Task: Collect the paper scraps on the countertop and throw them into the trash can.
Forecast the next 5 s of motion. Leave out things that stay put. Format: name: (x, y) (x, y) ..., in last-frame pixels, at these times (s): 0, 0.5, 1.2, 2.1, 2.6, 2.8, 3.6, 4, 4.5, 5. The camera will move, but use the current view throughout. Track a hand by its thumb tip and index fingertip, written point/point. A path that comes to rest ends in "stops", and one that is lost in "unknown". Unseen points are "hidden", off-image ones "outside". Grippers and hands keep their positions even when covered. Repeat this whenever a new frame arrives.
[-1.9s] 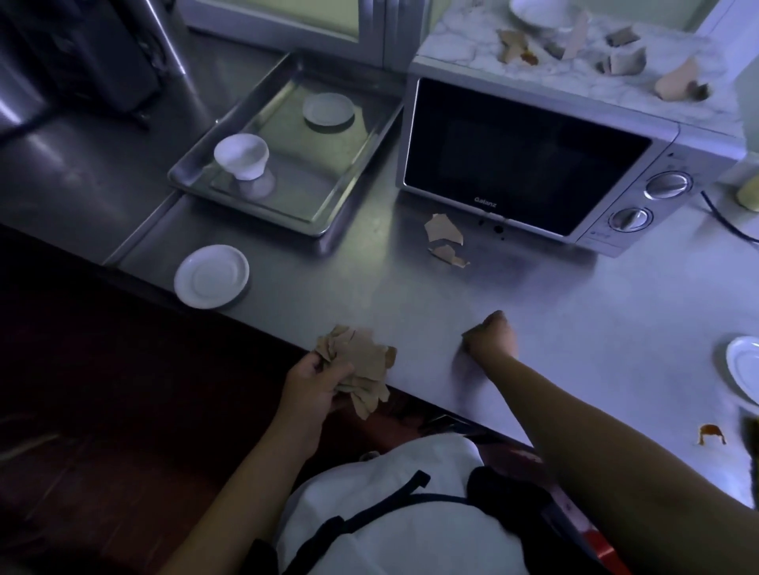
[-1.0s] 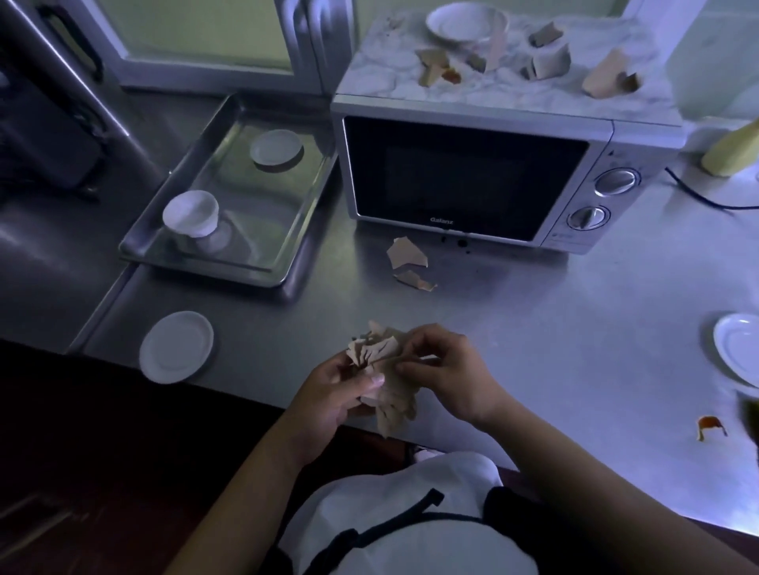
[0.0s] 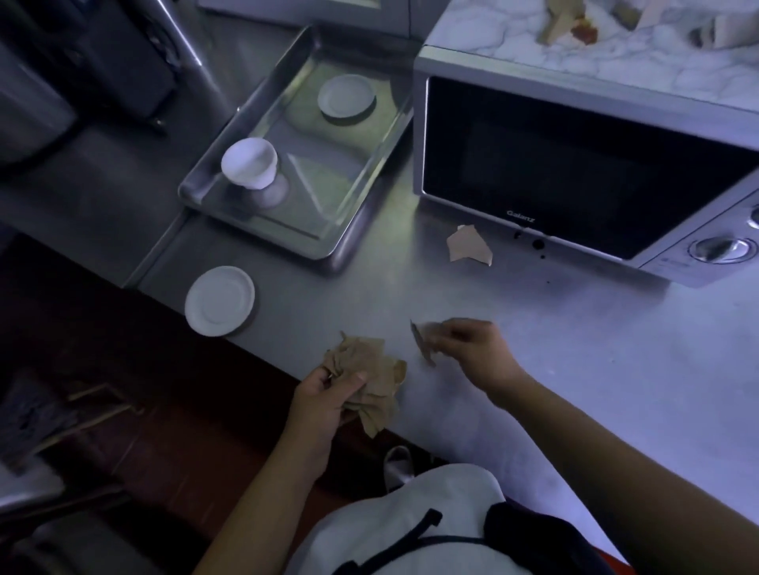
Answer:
bunch of brown paper scraps: (365, 379) (423, 373) (419, 378) (350, 406) (358, 343) (371, 388) outside outside outside outside
narrow brown paper scrap: (422, 341) (430, 366) (431, 383) hidden hidden hidden hidden hidden hidden hidden
flat angular brown paper scrap: (468, 245) (468, 245) (468, 245) (460, 263) (411, 337) (410, 392) outside outside outside hidden
left hand: (363, 375)/(363, 362) (423, 367)/(425, 349) (417, 370)/(421, 357) (343, 400)/(341, 383) (355, 339)/(360, 334) (376, 383)/(387, 369) outside outside outside outside
right hand: (433, 341)/(432, 347) (438, 360)/(441, 356) (430, 369)/(436, 359) (460, 265)/(463, 269) (425, 357)/(424, 353) (420, 399)/(423, 420) outside outside outside outside

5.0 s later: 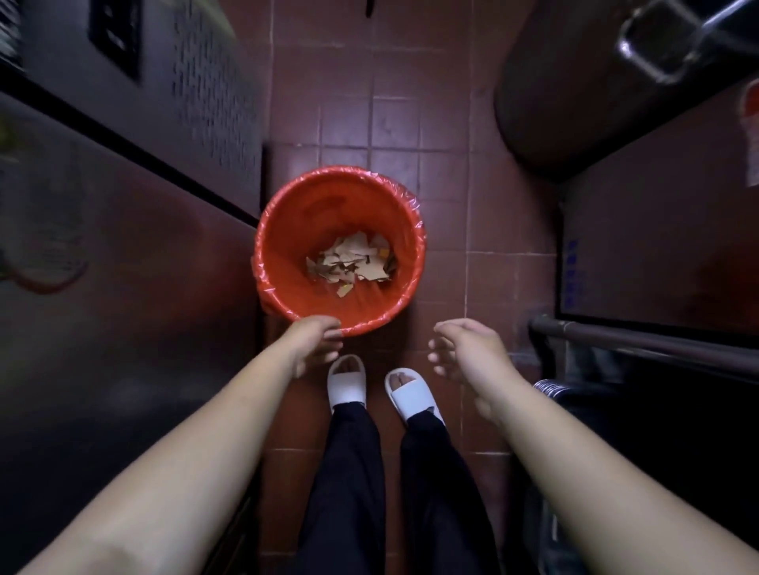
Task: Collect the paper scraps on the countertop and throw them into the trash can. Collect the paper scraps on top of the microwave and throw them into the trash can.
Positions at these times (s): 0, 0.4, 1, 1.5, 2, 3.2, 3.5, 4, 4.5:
left hand: (339, 321)/(341, 324) (245, 481)/(265, 453) unknown
right hand: (437, 329)/(433, 332) (464, 416)/(448, 441) unknown

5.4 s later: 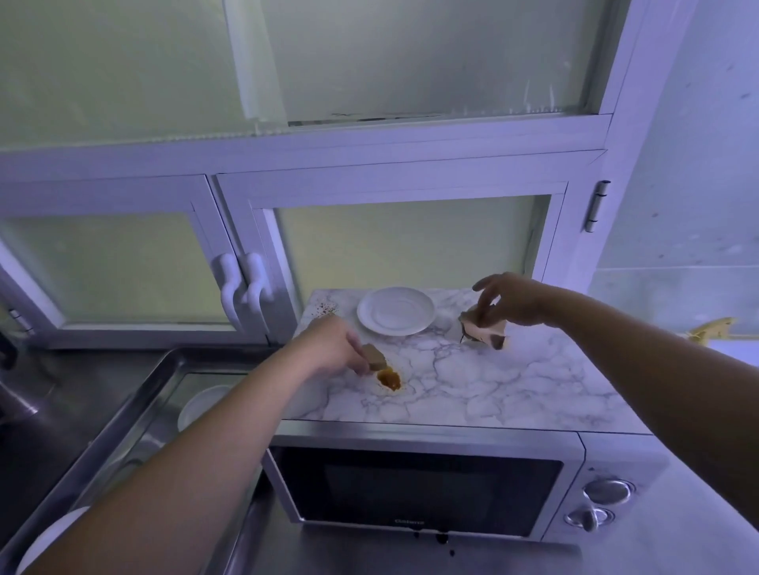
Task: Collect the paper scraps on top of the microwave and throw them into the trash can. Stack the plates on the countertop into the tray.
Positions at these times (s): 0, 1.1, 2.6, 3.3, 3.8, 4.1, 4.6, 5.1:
large brown paper scrap: (484, 331) (531, 405) hidden hidden hidden hidden hidden hidden
stained brown paper scrap: (372, 357) (372, 389) outside hidden hidden hidden hidden hidden
left hand: (368, 375)/(367, 368) (366, 412)/(359, 401) outside outside unknown
right hand: (475, 321)/(476, 319) (529, 396)/(528, 401) unknown

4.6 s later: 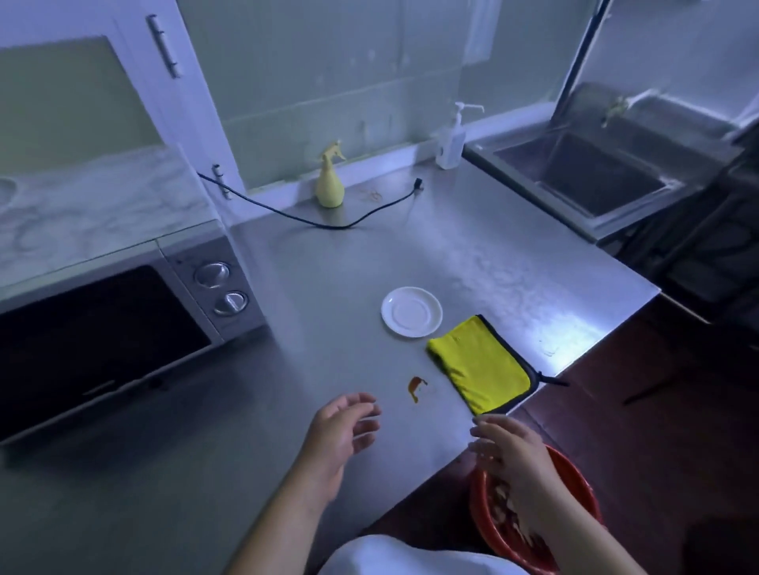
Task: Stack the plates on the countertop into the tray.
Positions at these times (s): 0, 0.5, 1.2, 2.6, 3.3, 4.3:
small white plate: (412, 312) (413, 312) (371, 364) outside outside outside
left hand: (369, 409)/(376, 404) (318, 412)/(324, 402) (277, 511)/(279, 496) outside outside outside
right hand: (477, 436)/(470, 431) (437, 311)/(437, 300) (399, 342)/(387, 339) outside outside outside

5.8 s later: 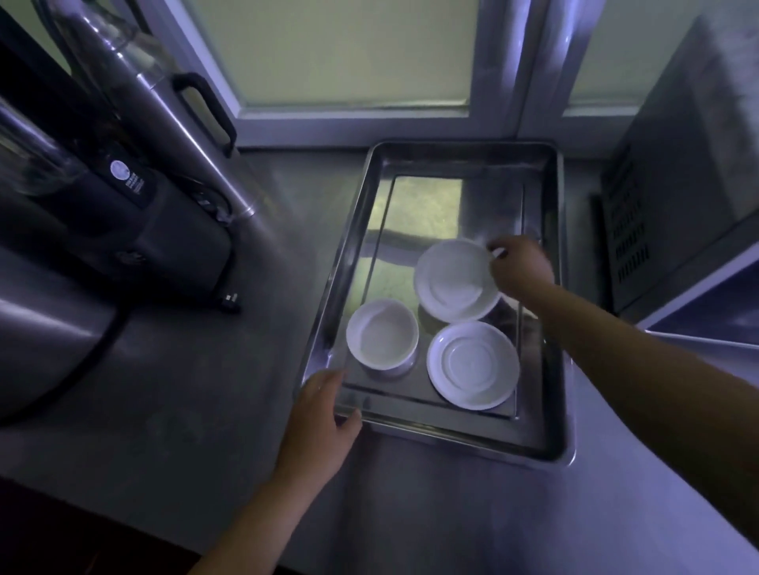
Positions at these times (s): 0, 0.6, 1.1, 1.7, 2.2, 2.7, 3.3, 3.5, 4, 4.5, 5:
small white plate: (457, 280) (466, 362) (470, 385) (472, 350) (472, 350) (472, 350) (472, 350) (472, 350) hidden hidden hidden
small white plate: outside outside outside outside outside outside outside outside (471, 362) (467, 365) (466, 371)
small white bowl: (382, 336) (387, 338) (380, 350) (365, 338) (365, 338) (365, 338) (365, 338) (365, 338) (376, 348) stops
left hand: (358, 413)/(350, 372) (410, 369)/(400, 303) (398, 382)/(392, 316) (462, 319)/(447, 284) outside outside outside (636, 290)/(638, 292) (403, 392)/(360, 324) (400, 380)/(370, 312) (397, 380)/(370, 335)
right hand: (497, 260)/(482, 249) (438, 395)/(453, 309) (428, 402)/(469, 330) (593, 296)/(594, 306) outside outside outside outside (435, 401)/(477, 319) (425, 393)/(474, 320) (496, 399)/(539, 362)

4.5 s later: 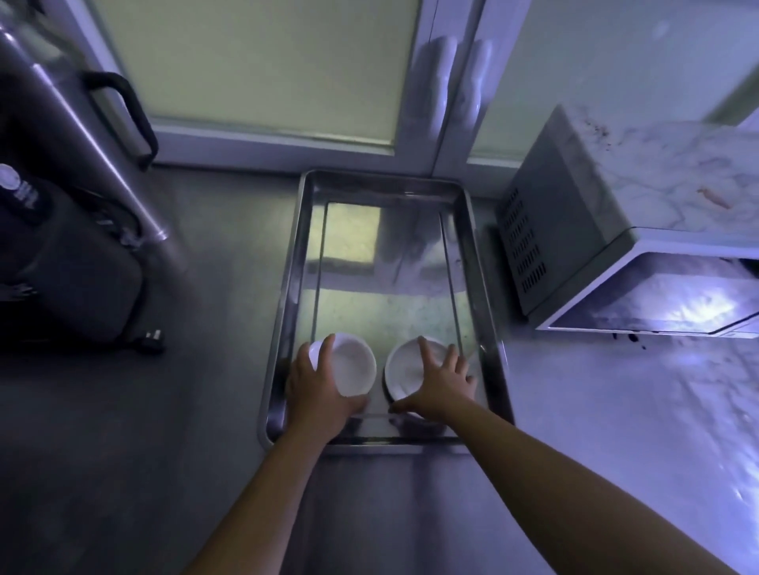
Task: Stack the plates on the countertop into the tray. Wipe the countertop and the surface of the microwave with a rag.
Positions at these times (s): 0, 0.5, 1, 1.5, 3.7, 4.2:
left hand: (371, 397)/(333, 333) (374, 396)/(341, 355) (676, 566)/(710, 560) outside outside outside/(721, 495)
right hand: (390, 407)/(424, 332) (465, 396)/(490, 359) outside outside outside outside

